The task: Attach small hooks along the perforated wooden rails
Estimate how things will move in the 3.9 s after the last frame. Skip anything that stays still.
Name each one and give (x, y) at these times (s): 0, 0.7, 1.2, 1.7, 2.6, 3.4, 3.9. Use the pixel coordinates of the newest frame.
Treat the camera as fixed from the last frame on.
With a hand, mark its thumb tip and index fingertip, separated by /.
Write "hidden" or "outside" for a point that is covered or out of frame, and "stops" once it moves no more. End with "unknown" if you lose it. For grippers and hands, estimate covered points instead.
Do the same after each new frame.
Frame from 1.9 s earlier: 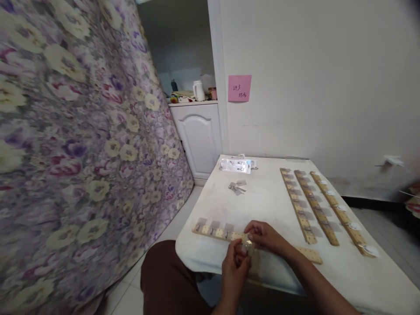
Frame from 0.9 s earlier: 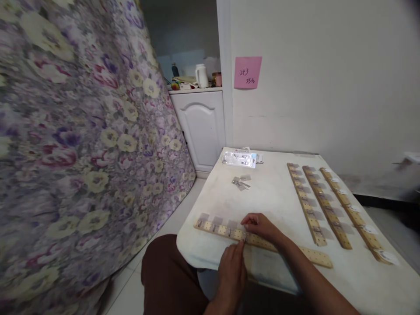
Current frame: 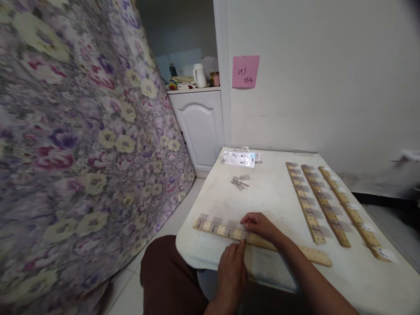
small clear adhesive hook: (244, 233) (245, 232) (245, 233) (245, 233) (247, 233) (251, 237) (245, 230)
left hand: (239, 264)/(246, 241) (238, 263)/(245, 241) (239, 263)/(245, 241) (238, 264)/(246, 242) (238, 262)/(245, 242) (238, 261)/(244, 241) (238, 265)/(246, 253)
right hand: (245, 228)/(242, 226) (245, 228)/(242, 226) (245, 228)/(242, 226) (244, 230)/(242, 226) (244, 233)/(242, 225) (255, 226)/(254, 222) (263, 249)/(263, 242)

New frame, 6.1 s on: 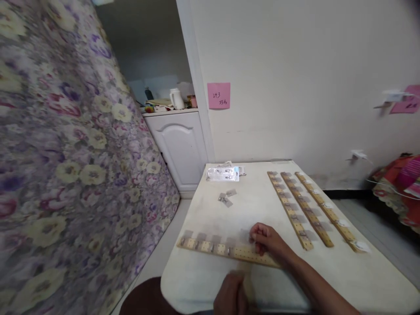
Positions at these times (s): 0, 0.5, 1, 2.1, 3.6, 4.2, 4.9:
small clear adhesive hook: (247, 237) (250, 263) (255, 272) (249, 252) stops
right hand: (251, 234)/(253, 236) (255, 261)/(258, 266) (258, 261)/(261, 263) (252, 241)/(256, 247) (252, 246)/(247, 240) (249, 251)/(248, 243) (249, 251)/(248, 242)

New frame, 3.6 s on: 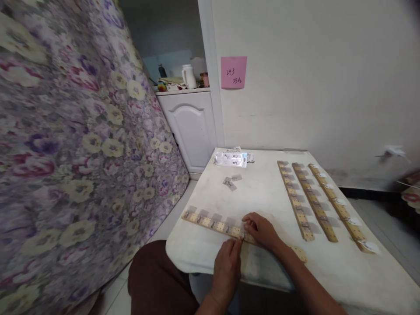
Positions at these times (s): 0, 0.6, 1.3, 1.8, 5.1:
left hand: (235, 255)/(244, 241) (240, 242)/(245, 243) (239, 242)/(245, 237) (238, 245)/(245, 237) unknown
right hand: (248, 227)/(244, 222) (245, 231)/(245, 224) (245, 231)/(245, 223) (246, 226)/(246, 223) (247, 192)/(249, 191)

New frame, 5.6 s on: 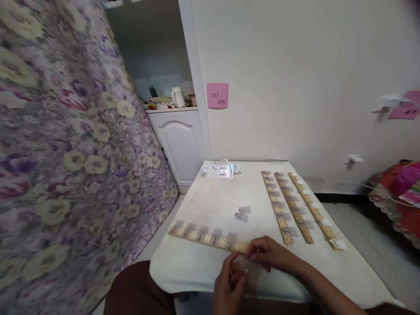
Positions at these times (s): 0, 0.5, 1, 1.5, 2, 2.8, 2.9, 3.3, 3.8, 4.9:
small clear adhesive hook: (243, 263) (247, 262) (249, 248) (247, 245) stops
left hand: (245, 274)/(238, 258) (248, 265)/(242, 258) (243, 267)/(244, 264) (238, 275)/(246, 257) (238, 275)/(247, 253) (238, 276)/(247, 254) (238, 276)/(247, 254) (238, 276)/(247, 254) (240, 269)/(248, 255) (242, 259)/(248, 253)
right hand: (251, 257)/(249, 258) (254, 258)/(251, 253) (251, 240)/(247, 240) (247, 236)/(243, 238) (248, 236)/(244, 238) (247, 236)/(244, 237) (248, 236)/(244, 238) (248, 236)/(244, 237) (248, 246)/(245, 238) (247, 246)/(245, 237)

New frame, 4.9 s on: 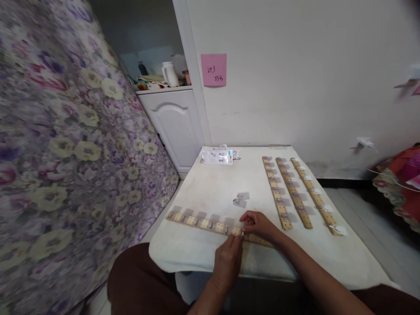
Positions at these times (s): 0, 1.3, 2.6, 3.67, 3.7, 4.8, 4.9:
small clear adhesive hook: (240, 202) (239, 202) (266, 220) (263, 229) (263, 229) (261, 233) (261, 233)
left hand: (238, 244)/(244, 238) (235, 250)/(242, 242) (238, 254)/(244, 252) (262, 263)/(263, 256) (261, 264)/(265, 258) (251, 261)/(260, 242) (251, 261)/(260, 242)
right hand: (243, 231)/(242, 223) (249, 205)/(248, 204) (267, 214)/(266, 214) (266, 227)/(259, 224) stops

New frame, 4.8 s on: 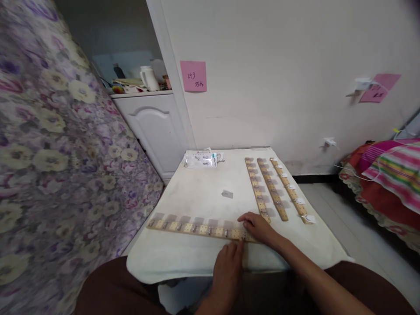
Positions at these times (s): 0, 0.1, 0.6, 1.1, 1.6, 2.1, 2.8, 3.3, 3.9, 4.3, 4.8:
small clear adhesive hook: (227, 194) (227, 194) (227, 194) (227, 194) (227, 194) (227, 194) (227, 194) (227, 194) (227, 194) (226, 192) (242, 219)
left hand: (235, 261)/(242, 241) (235, 261)/(242, 241) (235, 260)/(243, 241) (235, 260)/(243, 241) (236, 260)/(242, 241) (235, 260)/(242, 241) (234, 259)/(243, 240) (234, 260)/(243, 243) (234, 262)/(237, 263) unknown
right hand: (246, 223)/(239, 222) (246, 223)/(239, 222) (246, 223)/(238, 221) (244, 228)/(239, 223) (243, 229)/(238, 223) (243, 230)/(238, 223) (242, 231)/(239, 222) (251, 210)/(247, 210) (234, 198)/(231, 193) (228, 196)/(228, 196) (243, 217)/(244, 221)

